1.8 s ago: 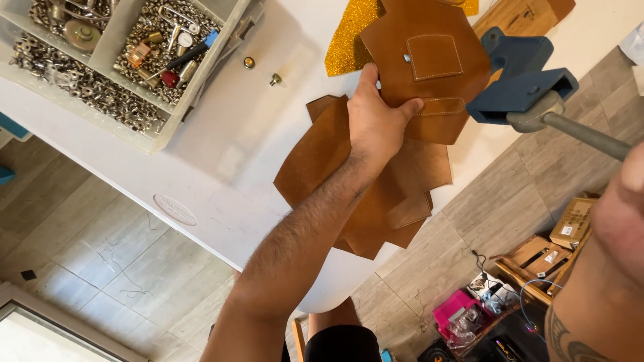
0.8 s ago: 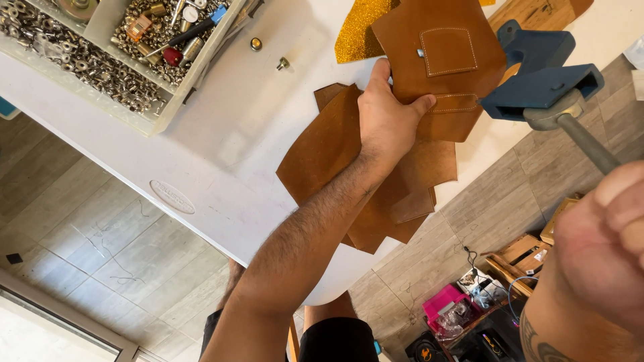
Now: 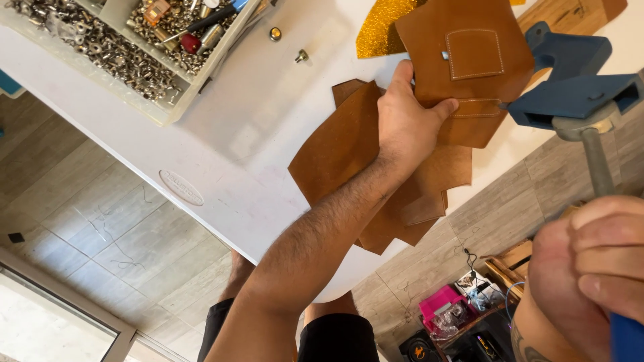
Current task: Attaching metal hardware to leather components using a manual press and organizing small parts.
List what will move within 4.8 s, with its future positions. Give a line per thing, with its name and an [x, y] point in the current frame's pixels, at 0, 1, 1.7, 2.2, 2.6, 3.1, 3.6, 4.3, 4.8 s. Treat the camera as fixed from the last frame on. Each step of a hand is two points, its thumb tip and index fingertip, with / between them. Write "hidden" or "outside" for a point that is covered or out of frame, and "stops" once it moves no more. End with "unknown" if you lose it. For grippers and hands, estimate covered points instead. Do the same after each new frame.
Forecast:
brown leather panel with stitched pocket and strap: [466, 58] [467, 56] [463, 53] [464, 52] [464, 53] [464, 53] [463, 55] [462, 54] [495, 65]
manual press with blue-handled lever: [581, 113] [581, 110] [579, 106] [577, 106] [576, 106] [584, 101] [581, 100] [588, 98] [614, 87]
left hand: [453, 102]/[425, 85] [454, 101]/[427, 82] [452, 100]/[424, 83] [453, 99]/[425, 82] [452, 102]/[425, 82] [447, 88]/[425, 87] [447, 103]/[423, 77] [443, 99]/[420, 78] [403, 96]/[386, 74]
right hand: [607, 267]/[578, 281] [530, 258]/[546, 296] [516, 237]/[526, 282] [493, 229]/[511, 275] [507, 270]/[492, 267] [517, 277]/[492, 265] [517, 275]/[498, 268] [513, 267]/[499, 266] [506, 273]/[503, 267]

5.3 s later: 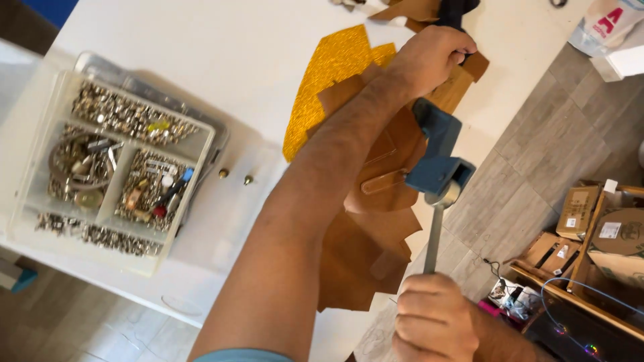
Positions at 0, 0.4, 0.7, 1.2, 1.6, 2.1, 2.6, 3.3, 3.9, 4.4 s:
manual press with blue-handled lever: [442, 184] [434, 207] [448, 217] [459, 231] [465, 225] [469, 210] [472, 209] [468, 204] [460, 201] [457, 211]
left hand: [458, 55]/[473, 48] [462, 79]/[453, 75] [468, 78]/[462, 71] [470, 79]/[463, 76] [406, 98]/[424, 85] [405, 174]/[398, 168] [402, 165]/[396, 166] [402, 165]/[396, 167] [387, 188]/[381, 159] [476, 82]/[470, 76]
right hand: [387, 329]/[418, 342] [404, 321]/[432, 348] [408, 314]/[393, 339] [404, 334]/[413, 293] [419, 352]/[418, 288] outside/[412, 280] [430, 361]/[414, 296] [435, 341]/[422, 277] [384, 337]/outside outside/[396, 305]

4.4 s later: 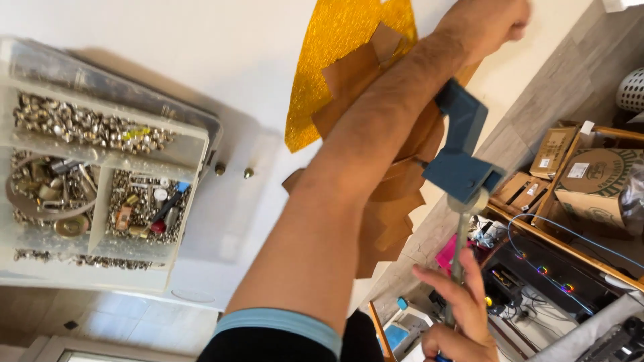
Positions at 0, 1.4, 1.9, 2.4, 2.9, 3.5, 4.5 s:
brown leather panel with stitched pocket and strap: [415, 146] [398, 105] [383, 107] [378, 112] [351, 196] [332, 216] [330, 212]
manual press with blue-handled lever: [466, 186] [493, 179] [481, 155] stops
left hand: [500, 39]/[496, 33] [378, 133]/[370, 117] [415, 158]/[415, 152] [388, 179]/[377, 171] [325, 231]/[320, 228] [318, 252]/[330, 252] outside
right hand: [427, 354]/[422, 303] outside outside [428, 140]/[435, 126] [377, 230]/[376, 213] [380, 309]/[381, 300] [413, 239]/[413, 235]

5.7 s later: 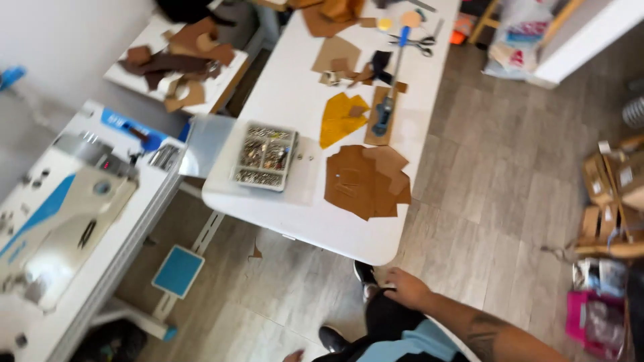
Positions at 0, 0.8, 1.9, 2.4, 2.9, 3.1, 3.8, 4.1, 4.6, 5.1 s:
clear plastic bag of silver rivets: hidden hidden outside outside outside outside [616, 10] [604, 34] [537, 100] [487, 172]
clear plastic bag of silver rivets: hidden hidden hidden hidden hidden outside [621, 14] [614, 39] [537, 105] [472, 166]
small red tag: hidden hidden hidden hidden hidden outside [629, 10] [620, 34] [544, 96] [491, 173]
left hand: [326, 359]/[316, 341] [391, 239]/[375, 231] unknown
right hand: [384, 294]/[383, 283] [544, 226]/[540, 228] outside outside outside outside outside outside/[623, 27] [527, 96]/[519, 96] [463, 111]/[464, 117]

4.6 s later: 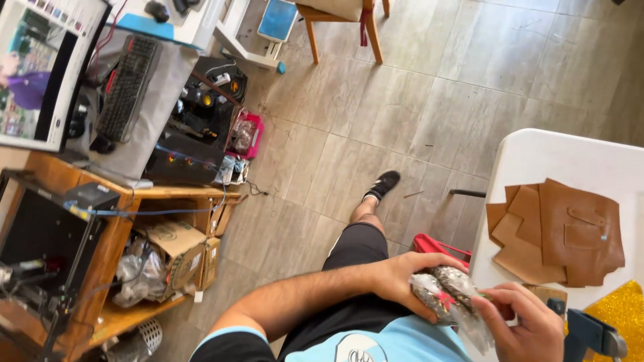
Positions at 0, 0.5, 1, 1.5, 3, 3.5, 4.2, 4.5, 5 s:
clear plastic bag of silver rivets: [435, 299] [535, 175] [577, 217] [588, 188] [614, 283] [605, 277] stops
clear plastic bag of silver rivets: [458, 283] [539, 195] [573, 235] [579, 200] [610, 188] [623, 200] [561, 200] [558, 199] [566, 197]
small red tag: [446, 299] [537, 172] outside [574, 259] hidden [603, 303] stops
left hand: [433, 322]/[466, 272] [523, 192]/[573, 167] [565, 238]/[629, 226] [577, 202]/[613, 186] outside outside/[633, 197] [571, 198]/[573, 198] [570, 192]/[574, 190] [558, 196]/[563, 195]
right hand: [477, 297]/[485, 299] outside outside [581, 266]/[581, 272] [601, 288]/[589, 285] outside [583, 201]/[581, 201] [587, 210]/[585, 209] [594, 200]/[600, 196]

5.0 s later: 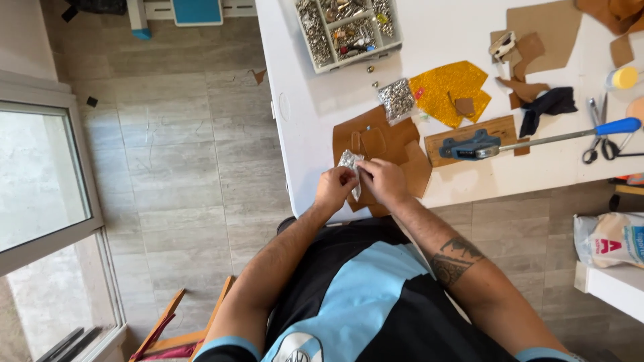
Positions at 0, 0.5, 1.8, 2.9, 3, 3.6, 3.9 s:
clear plastic bag of silver rivets: [350, 167] [349, 168] [340, 166] [335, 99] [334, 99] [329, 105] [329, 105]
left hand: [357, 183]/[353, 178] [355, 190]/[350, 184] [338, 188]/[335, 184] [332, 102]/[331, 101] [332, 96]/[331, 96] [334, 158]/[334, 152] [344, 166]/[341, 157]
right hand: [361, 174]/[355, 168] [355, 179]/[357, 181] [350, 176]/[353, 178] [388, 183]/[385, 177] [391, 183]/[389, 177] [392, 193]/[392, 190] [394, 197]/[394, 192]

